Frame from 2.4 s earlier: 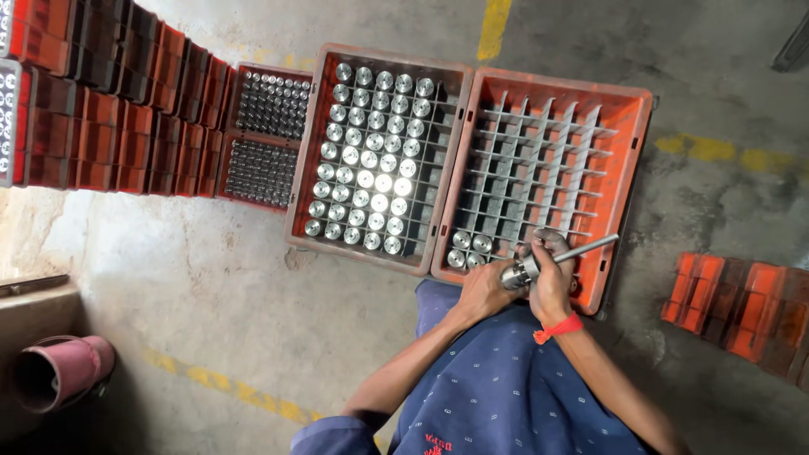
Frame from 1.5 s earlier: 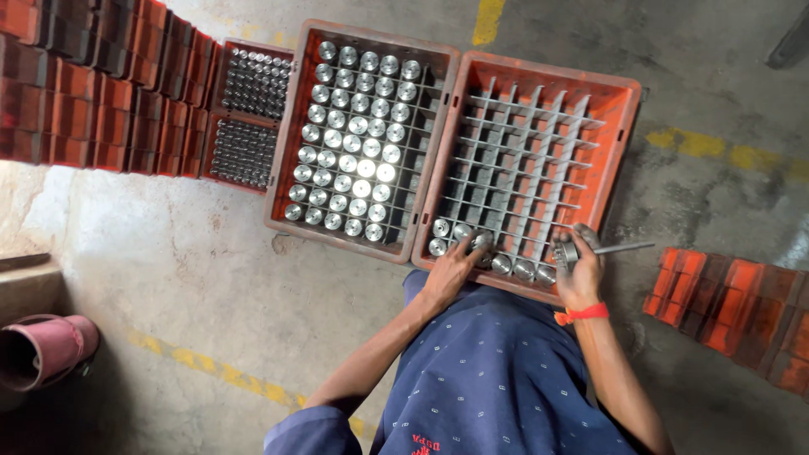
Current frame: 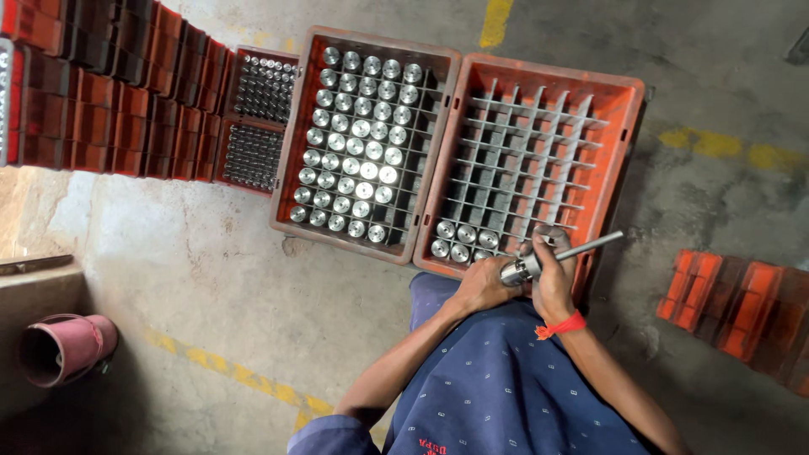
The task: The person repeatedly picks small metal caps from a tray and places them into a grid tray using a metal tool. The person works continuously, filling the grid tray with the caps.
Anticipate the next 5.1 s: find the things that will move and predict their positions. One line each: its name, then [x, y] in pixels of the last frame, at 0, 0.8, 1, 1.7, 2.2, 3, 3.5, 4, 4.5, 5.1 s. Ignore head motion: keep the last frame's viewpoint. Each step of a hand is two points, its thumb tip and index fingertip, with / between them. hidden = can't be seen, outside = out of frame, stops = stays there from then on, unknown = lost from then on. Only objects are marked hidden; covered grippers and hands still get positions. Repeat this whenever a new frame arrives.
metal gear tool with long shaft: [559, 257] [606, 263] [640, 244] [600, 182] [595, 188] [605, 195] [563, 255] [531, 280] [598, 274] [671, 309]
shiny cylindrical metal cap: [513, 273] [511, 242] stops
shiny cylindrical metal cap: [377, 234] [377, 234] [377, 234] [377, 234] [377, 234] [377, 234] [325, 229] [324, 218] [543, 301] [611, 322]
left hand: [525, 291]/[520, 271] [474, 265]/[484, 242] [331, 199]/[307, 184] [256, 186]/[254, 189] [261, 187]/[249, 185] [289, 181]/[258, 165] [361, 228]/[354, 210] [328, 225]/[339, 203] [547, 319]/[544, 297] [623, 345]/[618, 318]
right hand: [536, 238]/[537, 233] [605, 239]/[596, 235] [628, 214]/[617, 214] [571, 192]/[596, 155] [566, 196]/[585, 162] [578, 187]/[609, 165] [563, 230]/[547, 237] [518, 264]/[509, 259] [576, 258]/[578, 248] [640, 293]/[640, 283]

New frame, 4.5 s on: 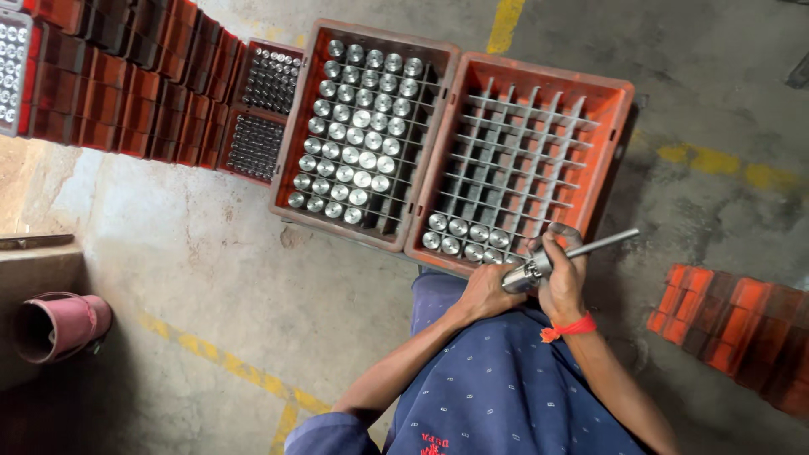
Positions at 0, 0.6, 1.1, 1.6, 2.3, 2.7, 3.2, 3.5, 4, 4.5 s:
metal gear tool with long shaft: [569, 254] [636, 291] [668, 272] [541, 235] [471, 233] [506, 237] [616, 250] [603, 261] [506, 246] [491, 234]
shiny cylindrical metal cap: [517, 279] [570, 303] [530, 244] [511, 237] stops
shiny cylindrical metal cap: [380, 183] [380, 183] [380, 183] [380, 183] [393, 178] [485, 263] [529, 255] [535, 246] stops
shiny cylindrical metal cap: [386, 164] [386, 164] [386, 164] [386, 164] [386, 164] [386, 164] [386, 164] [386, 164] [383, 161] [434, 213]
left hand: [521, 297]/[519, 277] [592, 326]/[590, 302] [528, 267]/[544, 243] [356, 181]/[346, 153] [384, 167]/[380, 180] [478, 271]/[478, 253] [524, 266]/[528, 231] [488, 242]/[496, 223] [371, 160]/[361, 140] [434, 209]/[425, 210]
right hand: [549, 239]/[552, 229] [609, 274]/[609, 266] [650, 252]/[651, 246] [542, 208]/[522, 217] [458, 219]/[454, 214] [487, 219]/[488, 213] [600, 228]/[603, 223] [598, 237]/[596, 234] [498, 229]/[485, 235] [478, 219]/[473, 213]

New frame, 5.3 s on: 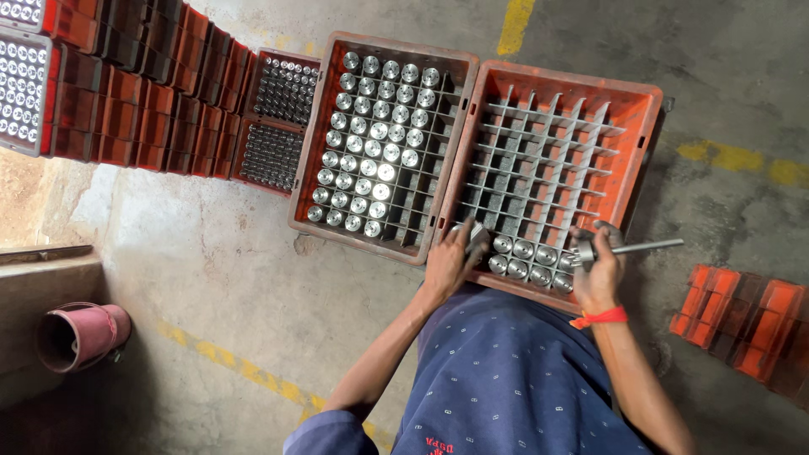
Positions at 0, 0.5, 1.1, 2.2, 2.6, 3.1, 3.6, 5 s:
metal gear tool with long shaft: [612, 252] [569, 273] [544, 277] [607, 261] [567, 280] [544, 288] [537, 258] [573, 304]
shiny cylindrical metal cap: [477, 234] [460, 212] stops
shiny cylindrical metal cap: [410, 157] [410, 157] [392, 178] [486, 223] [480, 217] stops
shiny cylindrical metal cap: [415, 138] [415, 138] [415, 138] [415, 138] [415, 138] [408, 139] [481, 258] [502, 222]
left hand: [480, 248]/[466, 219] [404, 190]/[401, 175] [392, 195]/[383, 170] [471, 247]/[478, 212] [424, 200]/[427, 188] [398, 144]/[384, 120] [480, 267]/[476, 250] [406, 121]/[389, 94]
right hand: [602, 230]/[597, 224] [564, 251]/[557, 249] [532, 260]/[527, 256] [591, 239]/[592, 231] [553, 259]/[555, 251] [531, 270]/[532, 263] [517, 240]/[517, 232] [560, 280]/[562, 272]

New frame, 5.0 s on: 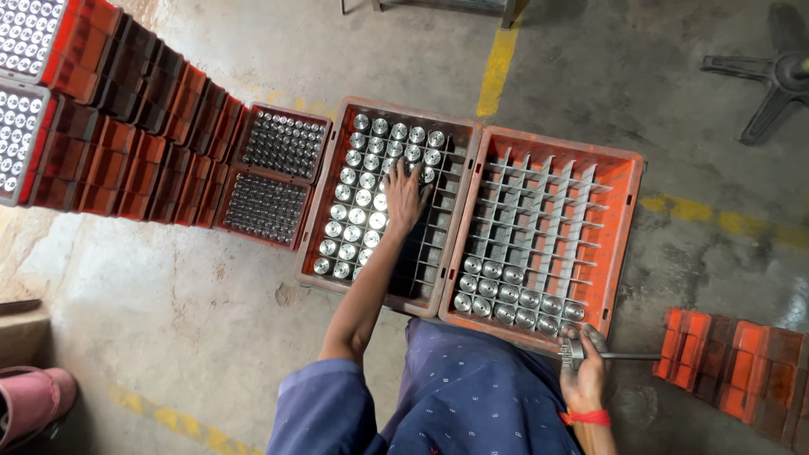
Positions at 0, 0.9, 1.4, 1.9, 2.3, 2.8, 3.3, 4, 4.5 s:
metal gear tool with long shaft: [599, 355] [587, 313] [607, 318] [658, 317] [626, 347] [600, 363] [599, 354] [587, 305] [603, 313]
shiny cylindrical metal cap: [427, 176] [523, 325] [554, 333] [539, 290] [537, 278] stops
shiny cylindrical metal cap: [432, 157] [432, 157] [432, 157] [432, 157] [432, 157] [433, 155] [434, 154] [521, 310] [547, 320]
left hand: [434, 182]/[419, 157] [538, 338]/[530, 318] [579, 354]/[567, 328] [542, 308]/[550, 275] [480, 236]/[484, 227] [436, 156]/[425, 143] [449, 157]/[431, 133] [533, 330]/[528, 301] [569, 338]/[557, 313]
right hand: [584, 332]/[585, 324] [564, 296]/[565, 287] [586, 302]/[585, 295] [643, 295]/[646, 290] [612, 322]/[613, 317] [588, 338]/[588, 332] [580, 332]/[581, 324] [564, 290]/[563, 281] [583, 295]/[585, 290]

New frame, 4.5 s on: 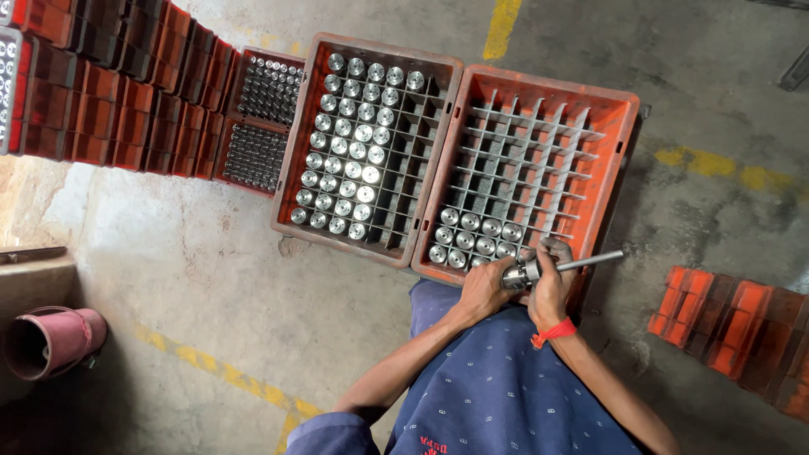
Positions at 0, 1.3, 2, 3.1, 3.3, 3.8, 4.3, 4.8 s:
metal gear tool with long shaft: [559, 267] [575, 333] [544, 279] [625, 292] [601, 299] [540, 279] [526, 273] [542, 274]
shiny cylindrical metal cap: [514, 274] [530, 238] stops
shiny cylindrical metal cap: [415, 80] [411, 80] [466, 227] [555, 244] stops
shiny cylindrical metal cap: [362, 212] [362, 212] [362, 212] [362, 212] [362, 212] [356, 209] [450, 240] [508, 289]
left hand: [524, 291]/[515, 266] [402, 89]/[390, 58] [476, 234]/[467, 230] [520, 262]/[527, 246] [419, 233]/[421, 214] [356, 223]/[338, 202] [458, 249]/[453, 237] [514, 311]/[509, 291]
right hand: [541, 248]/[543, 243] [568, 307]/[570, 301] [525, 258]/[527, 252] [611, 270]/[614, 264] [587, 274]/[588, 267] [522, 264]/[522, 258] [506, 258]/[507, 249] [523, 260]/[523, 254]

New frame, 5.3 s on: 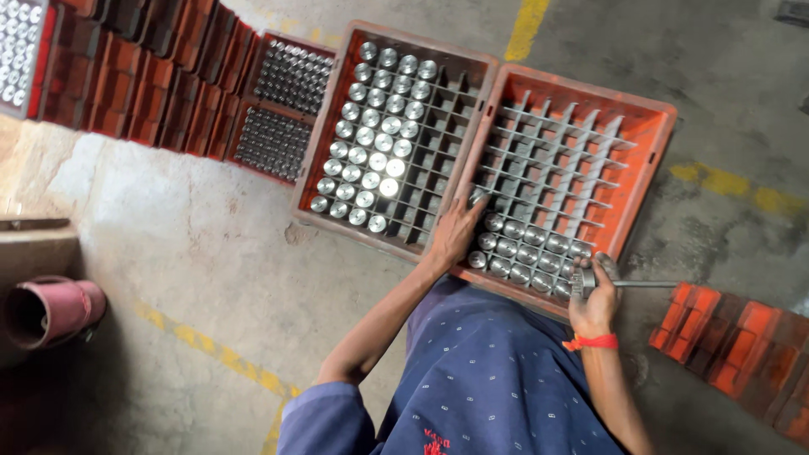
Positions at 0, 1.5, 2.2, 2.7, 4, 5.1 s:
metal gear tool with long shaft: [611, 283] [567, 280] [633, 291] [578, 294] [610, 283] [560, 294]
shiny cylindrical metal cap: [377, 224] [520, 290] [497, 209] stops
shiny cylindrical metal cap: [388, 187] [388, 187] [388, 187] [385, 186] [531, 286] [515, 211]
left hand: [468, 222]/[484, 190] [530, 310]/[530, 280] [484, 224]/[505, 198] [385, 195]/[374, 171] [545, 304]/[536, 268] [390, 178]/[377, 156]
right hand: [597, 260]/[599, 255] [547, 261]/[548, 256] [623, 268]/[625, 263] [564, 273]/[566, 268] [593, 266]/[595, 257] [545, 274]/[547, 269]

